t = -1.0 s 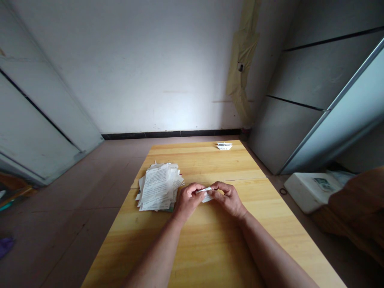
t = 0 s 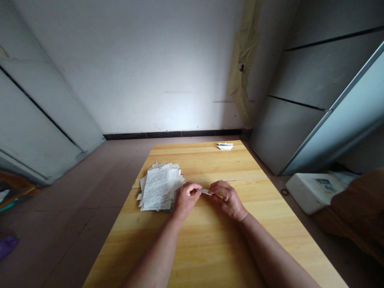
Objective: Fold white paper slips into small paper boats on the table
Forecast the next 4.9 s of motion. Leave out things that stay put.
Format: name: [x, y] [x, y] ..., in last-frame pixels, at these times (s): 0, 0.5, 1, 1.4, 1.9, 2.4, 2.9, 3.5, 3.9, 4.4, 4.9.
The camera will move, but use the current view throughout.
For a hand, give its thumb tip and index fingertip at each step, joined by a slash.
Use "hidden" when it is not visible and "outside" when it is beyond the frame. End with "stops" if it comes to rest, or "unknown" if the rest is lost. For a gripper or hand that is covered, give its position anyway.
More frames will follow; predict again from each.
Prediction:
folded white printed paper slip: [205, 192] [209, 196] [210, 199] stops
left hand: [198, 191]/[202, 190] [203, 196]/[206, 203] [204, 206]/[206, 210] [207, 202]/[213, 200] [207, 203]/[214, 202] [206, 204]/[214, 202] [204, 204]/[213, 201] [201, 204]/[209, 204] [197, 207]/[208, 208] [204, 214]/[212, 201] [210, 220]/[213, 199]
right hand: [211, 194]/[209, 195] [213, 201]/[213, 206] [219, 214]/[213, 210] [225, 205]/[217, 201] [218, 199]/[211, 195] [223, 199]/[215, 195] [217, 207]/[210, 205] [218, 213]/[210, 210] [219, 215]/[210, 211] [219, 215]/[211, 211] [220, 219]/[212, 212]

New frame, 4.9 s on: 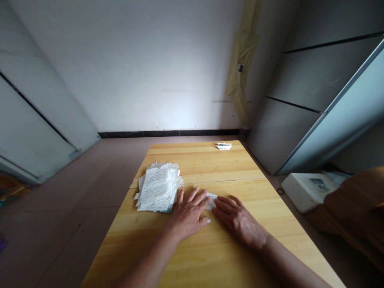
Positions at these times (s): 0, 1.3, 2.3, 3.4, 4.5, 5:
folded white printed paper slip: [211, 201] [210, 193] [206, 193] stops
left hand: [210, 219]/[212, 198] [205, 197]/[211, 193] [198, 194]/[202, 195] [198, 190]/[198, 193] [199, 190]/[197, 191] [196, 190]/[198, 189]
right hand: [219, 218]/[211, 212] [217, 194]/[208, 189] [212, 194]/[210, 194] [215, 188]/[214, 190] stops

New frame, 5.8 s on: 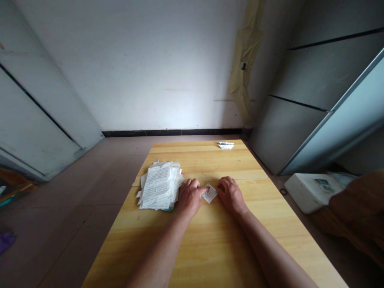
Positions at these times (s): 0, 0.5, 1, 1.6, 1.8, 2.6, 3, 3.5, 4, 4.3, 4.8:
folded white printed paper slip: [209, 194] [209, 193] [210, 193] [209, 193] [209, 194] [203, 187] [208, 189] stops
left hand: [202, 191]/[209, 191] [202, 191]/[209, 191] [203, 193]/[209, 191] [201, 193]/[208, 189] [201, 192]/[210, 183] [199, 189]/[203, 178] [205, 191]/[202, 189] [199, 192]/[205, 195] stops
right hand: [220, 188]/[218, 189] [217, 188]/[218, 189] [219, 187]/[219, 188] [216, 189]/[214, 189] [216, 190]/[213, 189] [208, 194]/[209, 181] [209, 192]/[211, 194] [212, 191]/[212, 194] [216, 195]/[215, 197] [218, 191]/[217, 196] [218, 190]/[217, 195]

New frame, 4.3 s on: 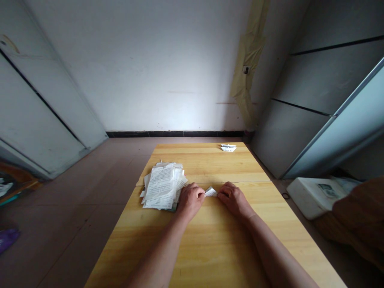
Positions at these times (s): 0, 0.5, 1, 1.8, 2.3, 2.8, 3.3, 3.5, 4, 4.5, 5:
left hand: [201, 194]/[205, 197] [203, 192]/[204, 196] [203, 192]/[203, 194] [204, 193]/[203, 192] [204, 192]/[202, 192] [201, 193]/[206, 192] [203, 194]/[211, 191] [207, 194]/[211, 191] [204, 192]/[210, 190] [204, 195]/[208, 196] [202, 199]/[206, 199]

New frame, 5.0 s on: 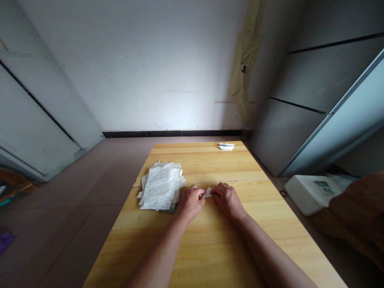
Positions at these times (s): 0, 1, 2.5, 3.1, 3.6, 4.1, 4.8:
left hand: [200, 199]/[205, 199] [203, 195]/[204, 198] [203, 198]/[207, 197] [206, 197]/[207, 201] [208, 199]/[203, 206] [208, 196]/[206, 204] [207, 193]/[206, 197]
right hand: [217, 193]/[211, 195] [212, 194]/[212, 195] [218, 193]/[213, 190] [219, 193]/[223, 197] [213, 195]/[215, 198] stops

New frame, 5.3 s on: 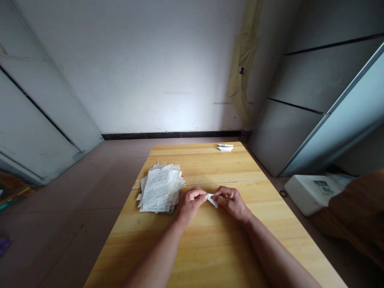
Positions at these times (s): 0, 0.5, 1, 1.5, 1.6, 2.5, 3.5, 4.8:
folded white printed paper slip: [212, 199] [209, 191] stops
left hand: [207, 195]/[207, 201] [207, 195]/[208, 196] [209, 195]/[211, 194] [209, 196]/[212, 195] [209, 196]/[212, 196] [210, 195]/[211, 198] [205, 195]/[207, 195] [201, 195]/[202, 200]
right hand: [214, 196]/[216, 201] [213, 193]/[213, 197] [213, 190]/[211, 193] stops

